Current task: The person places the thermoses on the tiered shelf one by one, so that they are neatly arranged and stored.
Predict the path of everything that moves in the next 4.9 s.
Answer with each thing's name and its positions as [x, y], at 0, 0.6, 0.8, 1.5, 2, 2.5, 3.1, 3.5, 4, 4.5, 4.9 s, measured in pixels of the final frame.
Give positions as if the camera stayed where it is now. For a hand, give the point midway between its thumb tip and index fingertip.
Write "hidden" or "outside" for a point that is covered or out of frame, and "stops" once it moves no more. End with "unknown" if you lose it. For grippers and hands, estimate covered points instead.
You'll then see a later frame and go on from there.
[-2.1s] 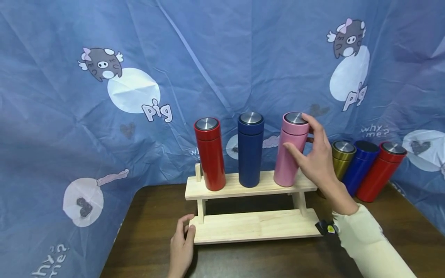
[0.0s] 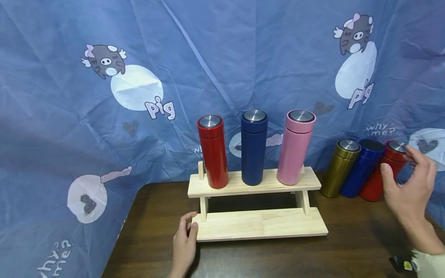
red thermos: [381, 171] [381, 171] [381, 171] [381, 171] [382, 171] [387, 171] [399, 176] [398, 182] [389, 184] [366, 184] [341, 191]
right hand: [386, 154] [398, 155] [396, 153] [385, 153] [384, 155] [391, 157] [401, 162] [399, 166] [393, 167] [371, 169] [346, 170]

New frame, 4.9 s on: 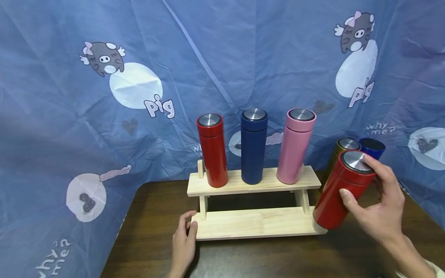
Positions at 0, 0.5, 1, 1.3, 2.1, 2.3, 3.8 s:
red thermos: [343, 191] [316, 194] [288, 196] [271, 197] [239, 199] [232, 199] [218, 200]
right hand: [346, 169] [316, 174] [286, 176] [269, 177] [235, 180] [227, 182] [215, 185]

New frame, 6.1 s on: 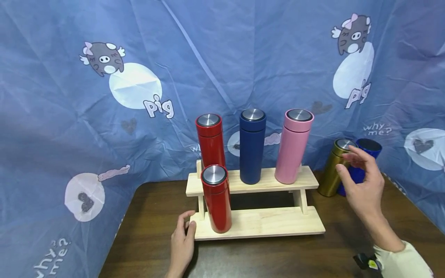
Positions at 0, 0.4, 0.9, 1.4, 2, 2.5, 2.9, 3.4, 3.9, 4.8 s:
glossy blue thermos with black top: [357, 170] [357, 170] [357, 170] [357, 170] [358, 168] [363, 170] [370, 172] [370, 176] [368, 179] [333, 188]
right hand: [336, 155] [355, 152] [363, 150] [357, 154] [358, 154] [366, 156] [378, 160] [379, 164] [376, 167] [340, 167]

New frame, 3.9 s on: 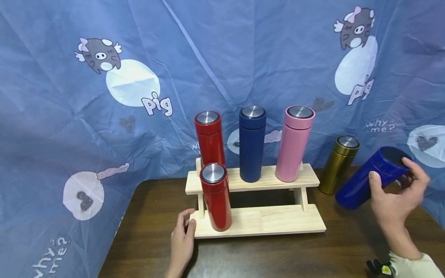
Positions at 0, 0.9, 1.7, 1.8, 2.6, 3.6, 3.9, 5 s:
glossy blue thermos with black top: [371, 178] [334, 188] [284, 190] [281, 191] [263, 194] [261, 198] stops
right hand: [378, 165] [341, 166] [287, 170] [284, 170] [262, 176] [259, 183] [260, 184] [264, 183]

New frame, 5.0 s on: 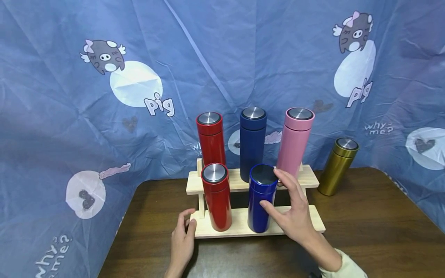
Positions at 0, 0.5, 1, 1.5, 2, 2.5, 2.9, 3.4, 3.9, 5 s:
gold thermos: [337, 167] [337, 167] [337, 167] [337, 167] [337, 167] [337, 167] [336, 166] [336, 167] [340, 171] [323, 187]
right hand: [265, 183] [284, 178] [309, 170] [334, 154] [335, 154] [334, 155] [334, 151] [336, 152] [343, 158] [331, 173]

